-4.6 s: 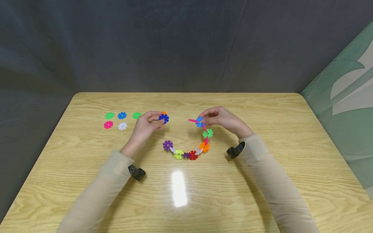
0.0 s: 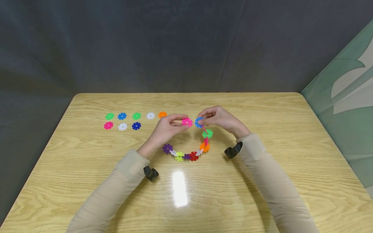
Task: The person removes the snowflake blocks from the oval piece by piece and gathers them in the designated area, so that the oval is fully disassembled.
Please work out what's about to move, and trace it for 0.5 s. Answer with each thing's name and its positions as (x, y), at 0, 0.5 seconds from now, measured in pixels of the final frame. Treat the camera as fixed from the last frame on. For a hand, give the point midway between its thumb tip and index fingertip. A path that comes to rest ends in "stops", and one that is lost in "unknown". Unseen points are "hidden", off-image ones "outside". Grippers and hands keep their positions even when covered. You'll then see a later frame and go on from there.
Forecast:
pink snowflake block: (187, 122) (172, 121)
left hand: (193, 121) (177, 121)

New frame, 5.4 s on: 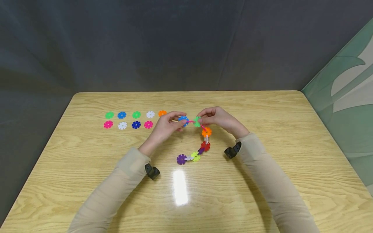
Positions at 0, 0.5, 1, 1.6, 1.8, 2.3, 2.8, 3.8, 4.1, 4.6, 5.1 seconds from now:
light blue snowflake block: (184, 121) (184, 122) (183, 122) (183, 124) (182, 124) (182, 122) (173, 117) (160, 121) stops
left hand: (190, 118) (190, 119) (190, 120) (189, 122) (188, 121) (189, 119) (180, 114) (164, 120) (164, 121) (164, 121) (179, 116)

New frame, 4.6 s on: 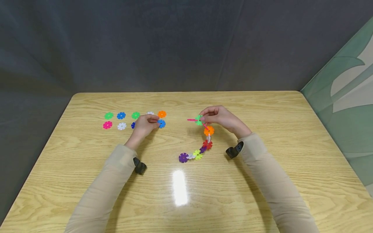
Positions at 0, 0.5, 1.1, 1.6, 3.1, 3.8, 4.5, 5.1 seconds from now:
chain of colorful snowflake blocks: (207, 145) (207, 145) (206, 147) (207, 149) (206, 151) stops
left hand: (163, 121) (179, 117) (196, 123) stops
right hand: (205, 119) (203, 120) (200, 122) (200, 125) (200, 126) (201, 129) (200, 125) (199, 126)

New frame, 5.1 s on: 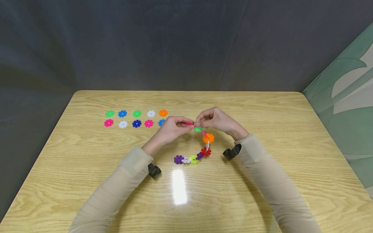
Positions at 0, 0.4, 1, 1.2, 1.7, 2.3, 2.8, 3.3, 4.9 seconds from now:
chain of colorful snowflake blocks: (206, 152) (208, 154) (203, 152) (205, 153) (206, 156) (208, 157) (209, 154) (206, 151) (200, 144)
right hand: (200, 125) (202, 127) (201, 128) (202, 129) (202, 131) (203, 132) (203, 131) stops

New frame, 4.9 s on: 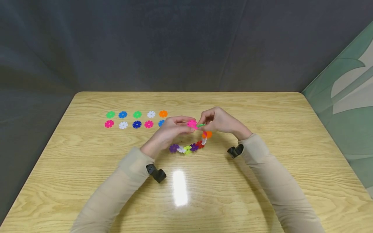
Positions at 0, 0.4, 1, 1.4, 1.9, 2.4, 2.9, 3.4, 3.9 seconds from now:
chain of colorful snowflake blocks: (200, 144) (201, 146) (213, 141) (215, 141) (214, 138) (214, 141) (211, 141) (207, 142) (205, 141)
pink snowflake block: (192, 124) (189, 123) (162, 116) (169, 115) (175, 114) (176, 115) (179, 116) hidden hidden
left hand: (199, 125) (190, 121) (167, 116) (172, 114) (178, 114) (177, 113) (187, 110) (203, 119) (197, 119)
right hand: (204, 129) (210, 130) (221, 122) (222, 117) (220, 116) (217, 114) (211, 115) (205, 117) (207, 126)

